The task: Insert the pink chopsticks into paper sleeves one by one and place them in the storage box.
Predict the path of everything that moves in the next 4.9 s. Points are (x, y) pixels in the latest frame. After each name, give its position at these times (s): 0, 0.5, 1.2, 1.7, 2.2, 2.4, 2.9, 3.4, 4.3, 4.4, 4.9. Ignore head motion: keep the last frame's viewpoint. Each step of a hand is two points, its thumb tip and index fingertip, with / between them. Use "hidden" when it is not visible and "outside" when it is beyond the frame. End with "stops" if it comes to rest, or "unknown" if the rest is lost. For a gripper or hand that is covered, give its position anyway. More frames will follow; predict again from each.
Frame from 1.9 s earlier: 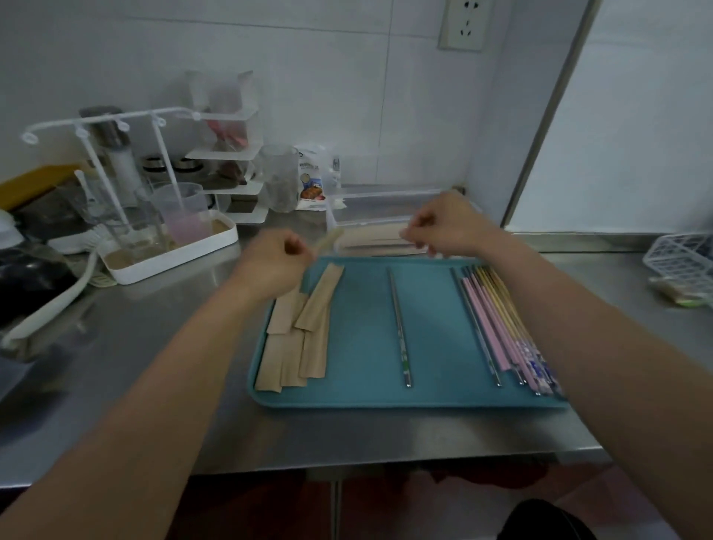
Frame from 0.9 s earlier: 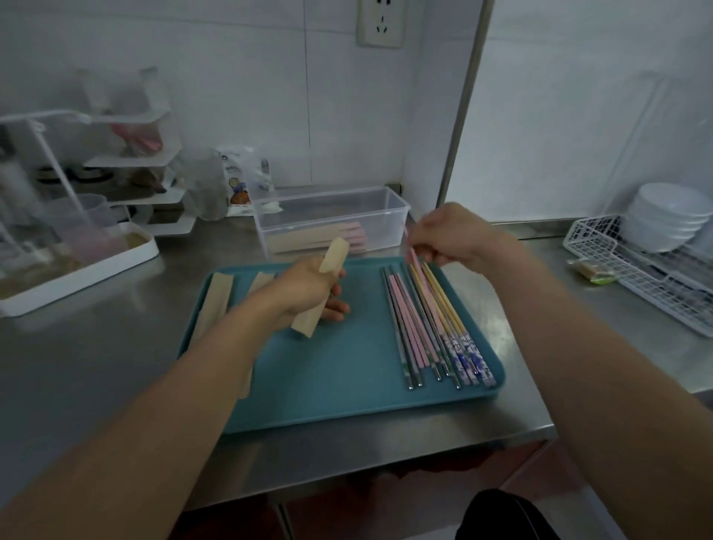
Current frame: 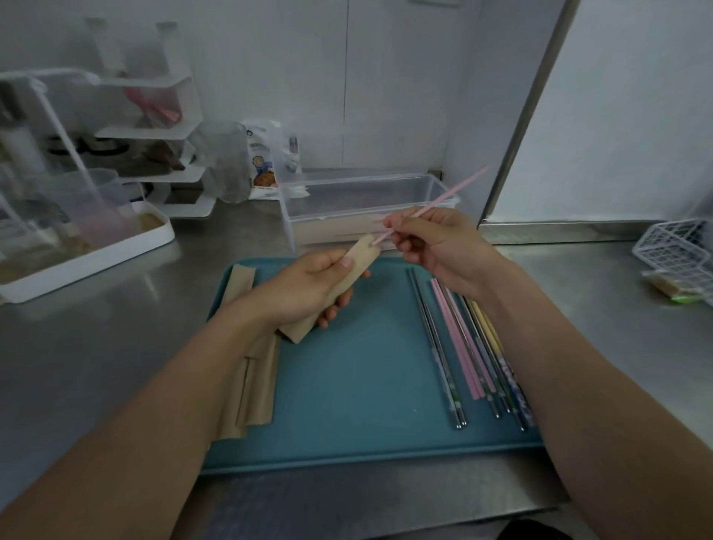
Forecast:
pink chopstick: (431, 205) (443, 202) (430, 211) (410, 236) (354, 277) (352, 279) (348, 280) (348, 284) (356, 283) stops
pink chopstick: hidden hidden hidden (470, 338) (470, 338) (470, 338) (466, 333) (474, 254) (437, 209) (433, 211) (419, 224)
left hand: (353, 256)/(368, 274) (353, 246)/(373, 255) (358, 261)/(369, 271) (359, 264)/(368, 283) (360, 267)/(366, 287) (360, 268)/(364, 286) (357, 271)/(363, 283) (360, 271)/(363, 284) (368, 274)/(373, 284) stops
right hand: (393, 224)/(384, 229) (413, 203)/(403, 218) (400, 222)/(396, 230) (431, 202)/(438, 192) (395, 232)/(372, 246) (395, 230)/(377, 236) (432, 292)/(459, 291) (452, 210)/(449, 201) (396, 230)/(383, 242) (394, 235)/(380, 245) (382, 248)/(392, 215)

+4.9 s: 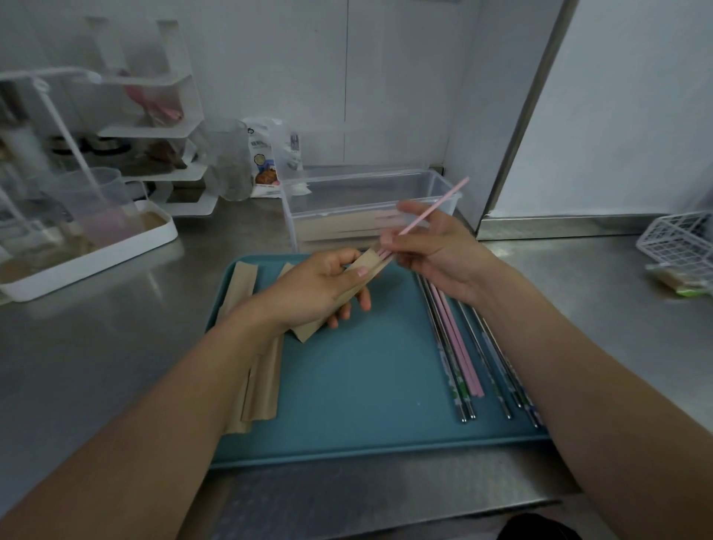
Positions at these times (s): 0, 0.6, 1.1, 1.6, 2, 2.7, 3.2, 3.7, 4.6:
brown paper sleeve: (340, 294) (338, 287) (340, 270) (339, 221) stops
brown paper sleeve: (283, 277) (283, 277) (283, 277) (283, 277) (278, 287) (368, 276) (344, 275) (349, 277) (352, 283)
pink chopstick: (356, 279) (356, 268) (354, 258) (355, 219) stops
pink chopstick: (421, 219) (361, 259) (351, 255) (355, 217) stops
pink chopstick: (459, 336) (459, 336) (459, 336) (459, 336) (459, 336) (456, 332) (441, 229) (441, 194) (422, 222)
left hand: (370, 265)/(378, 275) (362, 259)/(371, 269) (351, 232)/(363, 242) (293, 299)/(240, 312) (283, 290)/(260, 302) (380, 255)/(391, 284) (358, 240)/(377, 265) (365, 245)/(382, 270) (374, 253)/(390, 270)
right hand: (384, 244)/(394, 210) (407, 213)/(396, 204) (401, 219)/(389, 215) (402, 163)/(410, 156) (447, 295)/(465, 293) (437, 302)/(456, 295) (424, 201)/(415, 187) (415, 203)/(397, 224) (395, 241)/(386, 240)

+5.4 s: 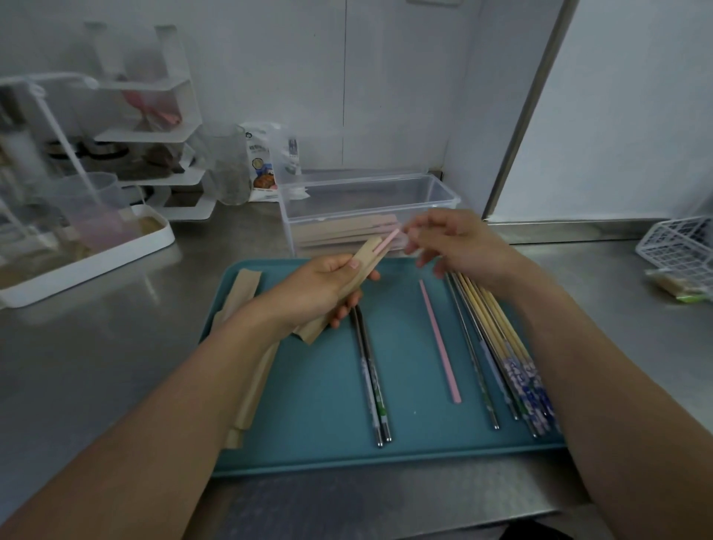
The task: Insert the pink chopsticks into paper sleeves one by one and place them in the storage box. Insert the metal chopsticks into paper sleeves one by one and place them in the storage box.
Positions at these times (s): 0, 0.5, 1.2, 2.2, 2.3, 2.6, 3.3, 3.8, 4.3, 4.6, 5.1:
brown paper sleeve: (342, 289) (342, 287) (337, 285) (353, 298) (352, 298) (350, 298) (338, 300) (382, 173) (338, 223) stops
brown paper sleeve: (256, 387) (256, 387) (256, 387) (256, 387) (256, 387) (256, 387) (256, 387) (256, 387) (243, 375) (248, 322) (339, 326)
pink chopstick: (356, 272) (354, 267) (349, 269) (371, 284) (373, 285) (370, 285) (352, 290) (399, 173) (352, 222) stops
pink chopstick: (440, 342) (446, 347) (462, 225) (455, 217) (449, 221) (422, 239) (350, 286) (399, 169) (352, 219) stops
metal chopstick with green pattern: (373, 363) (373, 363) (373, 363) (373, 363) (373, 363) (373, 363) (373, 363) (373, 363) (373, 363) (400, 367) (452, 338)
left hand: (361, 259)/(378, 276) (359, 258)/(376, 273) (353, 255)/(369, 274) (374, 270)/(391, 290) (376, 272)/(393, 292) (373, 269)/(388, 290) (365, 264)/(380, 281) (291, 217)/(281, 242) (286, 333)/(246, 337) (280, 273)/(279, 285) (377, 295)/(367, 304)
right hand: (410, 237)/(404, 238) (425, 313)/(417, 294) (426, 231)/(400, 210) (427, 209)/(394, 242) (420, 212)/(390, 246) (392, 234)/(378, 243) (387, 243)/(369, 240) (449, 160)/(447, 164) (356, 226)/(359, 228) (378, 309)/(414, 318) (462, 303)/(503, 301)

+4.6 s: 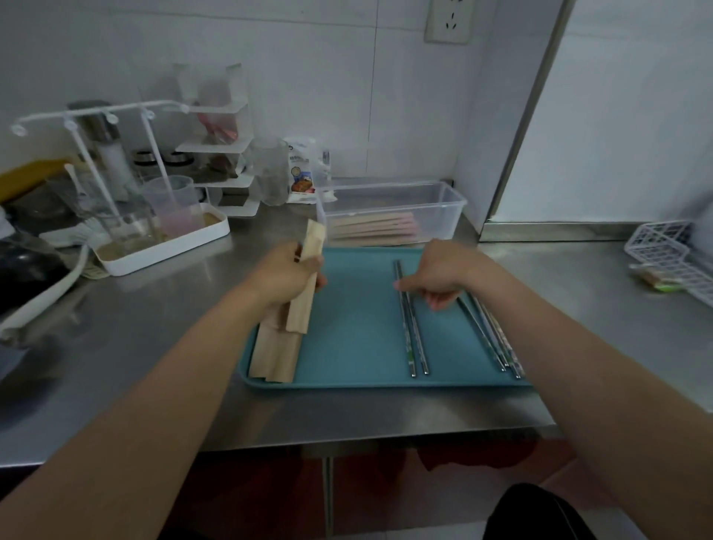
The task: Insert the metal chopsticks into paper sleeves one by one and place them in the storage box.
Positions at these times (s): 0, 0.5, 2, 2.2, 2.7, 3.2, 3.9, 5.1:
brown paper sleeve: (306, 277) (371, 288) (366, 261) (358, 267) (363, 269) (364, 272) (362, 271) (353, 276)
metal chopstick with green pattern: (404, 318) (404, 318) (412, 222) (463, 190) (450, 207) (419, 234) (383, 256) (372, 261)
metal chopstick with green pattern: (414, 318) (456, 307) (456, 307) (456, 307) (456, 307) (456, 307) (456, 307) (449, 177)
left hand: (322, 252)/(321, 262) (396, 274)/(388, 281) (387, 232)/(391, 256) (373, 243)/(385, 264) (379, 247)/(397, 264) (386, 254)/(395, 274) (380, 251)/(391, 269) (373, 253)/(382, 267)
right hand: (397, 285)/(426, 293) (466, 283)/(499, 280) (419, 214)/(401, 200) (432, 197)/(424, 201) (440, 197)/(429, 218) (408, 233)/(396, 243) (432, 216)/(431, 222) (431, 213)/(421, 213)

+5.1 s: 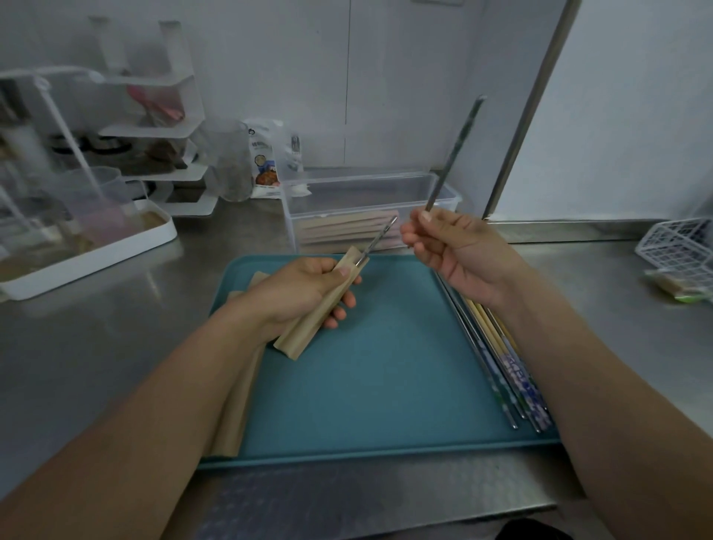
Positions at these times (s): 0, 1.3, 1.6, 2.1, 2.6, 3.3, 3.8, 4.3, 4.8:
brown paper sleeve: (321, 303) (334, 308) (333, 307) (331, 306) (325, 305) (353, 190) (335, 226) stops
brown paper sleeve: (256, 284) (256, 284) (256, 284) (256, 284) (256, 284) (256, 284) (239, 316) (349, 288) (341, 288)
metal chopstick with green pattern: (348, 275) (366, 285) (367, 283) (365, 281) (354, 282) (381, 184) (362, 225) stops
metal chopstick with green pattern: (446, 173) (437, 216) (422, 240) (385, 263) (353, 276) (381, 180) (362, 222) stops
metal chopstick with green pattern: (475, 347) (475, 347) (475, 347) (475, 347) (475, 347) (475, 347) (475, 347) (482, 353) (441, 265)
left hand: (349, 266)/(360, 282) (367, 279)/(381, 287) (366, 278)/(380, 286) (363, 275)/(376, 284) (357, 272)/(369, 283) (297, 245)/(276, 255) (267, 305)/(232, 296) (368, 260)/(379, 275) (357, 255)/(376, 277)
right hand: (420, 216)/(408, 216) (407, 230)/(403, 232) (393, 256)/(389, 236) (453, 204)/(444, 202) (417, 225)/(406, 220) (442, 161)/(443, 160) (410, 177)/(430, 156) (450, 313)/(470, 303) (419, 236)/(421, 237)

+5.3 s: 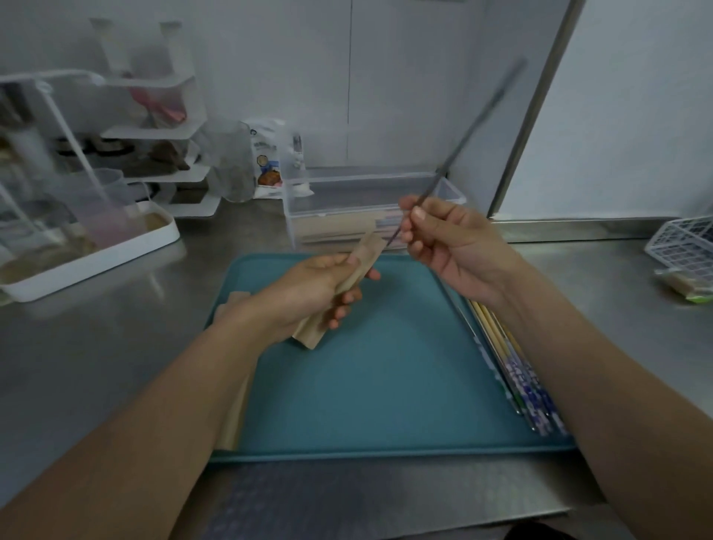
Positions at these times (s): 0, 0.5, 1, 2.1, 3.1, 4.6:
brown paper sleeve: (340, 291) (339, 291) (342, 298) (338, 302) (327, 298) (336, 312)
metal chopstick with green pattern: (455, 154) (453, 199) (414, 230) (370, 275) (355, 272) (372, 288)
metal chopstick with green pattern: (476, 340) (476, 340) (476, 340) (476, 340) (430, 241) (421, 246)
left hand: (356, 255)/(376, 277) (357, 257)/(378, 278) (368, 263)/(385, 287) (364, 265)/(379, 290) (353, 262)/(367, 280) (376, 277)/(388, 294)
right hand: (412, 216)/(399, 205) (418, 207)/(405, 221) (385, 246)/(376, 256) (433, 213)/(421, 223) (448, 206)/(433, 182) (391, 263)/(386, 239)

